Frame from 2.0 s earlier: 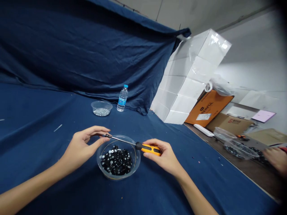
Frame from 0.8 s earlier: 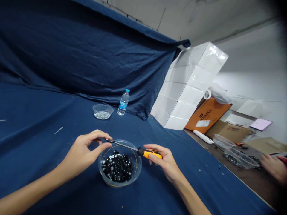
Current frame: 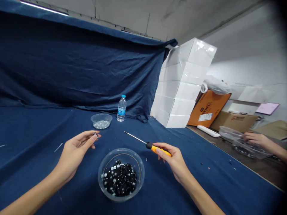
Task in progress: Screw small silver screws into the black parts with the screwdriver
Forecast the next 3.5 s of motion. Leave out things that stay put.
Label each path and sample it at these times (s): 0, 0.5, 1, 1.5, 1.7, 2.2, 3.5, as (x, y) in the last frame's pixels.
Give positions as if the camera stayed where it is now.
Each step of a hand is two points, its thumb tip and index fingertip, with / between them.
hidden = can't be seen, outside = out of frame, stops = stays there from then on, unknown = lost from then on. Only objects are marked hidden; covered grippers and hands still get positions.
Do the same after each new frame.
left hand: (99, 135)/(98, 132) (108, 111)/(107, 108) (116, 165)/(123, 172) (120, 164)/(130, 168) (117, 164)/(131, 167) (124, 175)/(130, 177) (126, 175)/(131, 177)

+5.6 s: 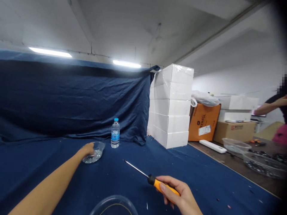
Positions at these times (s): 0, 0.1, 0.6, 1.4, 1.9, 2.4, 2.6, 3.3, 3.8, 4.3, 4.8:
orange and black screwdriver: (152, 179) (152, 179) (152, 180) (152, 181) (157, 174) (157, 175) (141, 174) (148, 183) (145, 186) (144, 191) (142, 193)
small black plastic part: hidden hidden (93, 146) (92, 148) (91, 150) (103, 194) (106, 193) (112, 195) (115, 202) outside outside
small silver screw: hidden hidden hidden hidden hidden (116, 194) (119, 195) (121, 205) (123, 213) outside outside
left hand: (97, 152)/(95, 150) (97, 152)/(95, 150) (96, 148)/(95, 145) (98, 153)/(95, 154) (103, 151)/(101, 154) (116, 193)/(117, 190) (118, 195)/(118, 190) (121, 198)/(126, 183) (122, 210)/(121, 200) outside/(124, 211) outside
right hand: (159, 182)/(155, 179) (159, 181)/(155, 179) (158, 181)/(155, 179) (158, 183)/(155, 180) (161, 182)/(154, 177) (139, 190)/(148, 182) (118, 208)/(128, 186) (124, 198)/(128, 195) (122, 205)/(125, 202) outside/(125, 214) outside

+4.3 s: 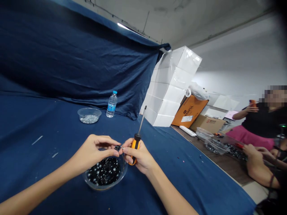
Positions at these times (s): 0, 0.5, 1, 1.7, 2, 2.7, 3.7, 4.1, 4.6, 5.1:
orange and black screwdriver: (138, 137) (137, 138) (136, 139) (135, 139) (134, 140) (134, 139) (123, 147) stops
small black plastic part: (117, 148) (118, 149) (119, 151) (116, 156) (116, 155) (116, 154) (80, 145) stops
small silver screw: (122, 148) (121, 150) (121, 152) (119, 156) (119, 155) (120, 155) (85, 145) stops
left hand: (120, 153)/(122, 147) (122, 154)/(122, 149) (121, 158)/(120, 152) (121, 161)/(114, 156) (121, 162)/(113, 157) (122, 156)/(119, 157) (85, 144)/(82, 146) stops
right hand: (121, 148)/(123, 148) (121, 152)/(123, 149) (121, 153)/(122, 151) (118, 157)/(120, 154) (117, 158)/(121, 155) (117, 157)/(123, 154) (119, 147)/(119, 146) (123, 146)/(122, 145) stops

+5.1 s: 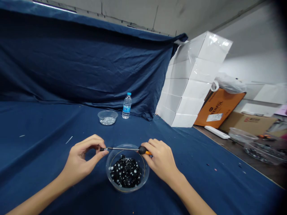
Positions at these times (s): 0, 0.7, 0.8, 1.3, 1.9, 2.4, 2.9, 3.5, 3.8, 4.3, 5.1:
orange and black screwdriver: (142, 150) (142, 150) (142, 150) (145, 142) (147, 136) (148, 137) (153, 136) (155, 141) stops
small black plastic part: (102, 149) (102, 149) (102, 149) (104, 148) hidden hidden (128, 149) (134, 148) (136, 148) (141, 148) hidden
left hand: (105, 148)/(104, 150) (106, 149)/(104, 150) (106, 148)/(104, 149) (109, 148)/(107, 148) (117, 159)/(122, 156) (119, 161)/(120, 158) (131, 149)/(131, 153) (145, 143)/(145, 147) (146, 146)/(144, 150) (147, 153)/(144, 148) (149, 154)/(146, 150)
right hand: (143, 150)/(142, 150) (144, 151)/(142, 148) (146, 152)/(143, 147) (144, 146)/(147, 143) (145, 141)/(145, 138) (146, 141)/(145, 138) (147, 140)/(150, 141) (141, 148)/(146, 147) (140, 149)/(144, 149) (145, 146)/(147, 151) (145, 149)/(147, 152)

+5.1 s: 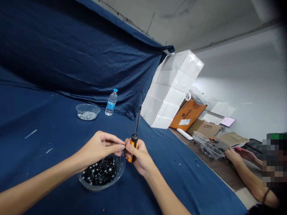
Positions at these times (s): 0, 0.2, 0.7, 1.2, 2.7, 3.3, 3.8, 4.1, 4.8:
orange and black screwdriver: (134, 138) (134, 139) (133, 139) (124, 140) (122, 142) stops
small black plastic part: hidden hidden hidden (91, 142) (82, 142) (83, 143) stops
left hand: (127, 150)/(125, 146) (128, 150)/(125, 148) (127, 153)/(123, 151) (96, 143)/(95, 145) (85, 144)/(84, 145) (86, 145)/(84, 145) (86, 145)/(85, 145) (86, 144)/(86, 145) (85, 141)/(84, 142)
right hand: (125, 144)/(126, 148) (125, 145)/(126, 148) (124, 147)/(125, 149) (120, 146)/(124, 139) (124, 143)/(122, 140) (124, 143)/(122, 140) (123, 144)/(122, 140) (121, 145)/(120, 139) (124, 146)/(125, 139)

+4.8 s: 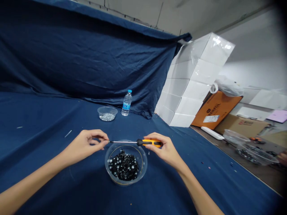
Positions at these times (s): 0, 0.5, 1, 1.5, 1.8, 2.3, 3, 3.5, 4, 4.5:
small black plastic part: (109, 142) (108, 141) (108, 139) (107, 139) (107, 140) (107, 139) (104, 136) (102, 137) (103, 137) (108, 142)
small silver screw: (111, 142) (110, 141) (110, 140) (110, 140) (109, 139) (109, 139) (107, 137) (106, 137) (106, 137) (112, 142)
left hand: (109, 141)/(108, 142) (108, 140)/(108, 140) (109, 139)/(109, 139) (108, 140)/(108, 139) (108, 140)/(108, 139) (107, 139)/(107, 138) (106, 139)/(107, 133) (105, 138)/(105, 135) (106, 139)/(106, 136) (110, 142)/(110, 141)
right hand: (145, 146)/(144, 139) (147, 142)/(146, 139) (148, 141)/(146, 139) (148, 141)/(149, 138) (149, 141)/(150, 137) (148, 141)/(150, 138) (145, 142)/(147, 137) (146, 139)/(146, 135) (146, 141)/(151, 131) (149, 139)/(151, 135)

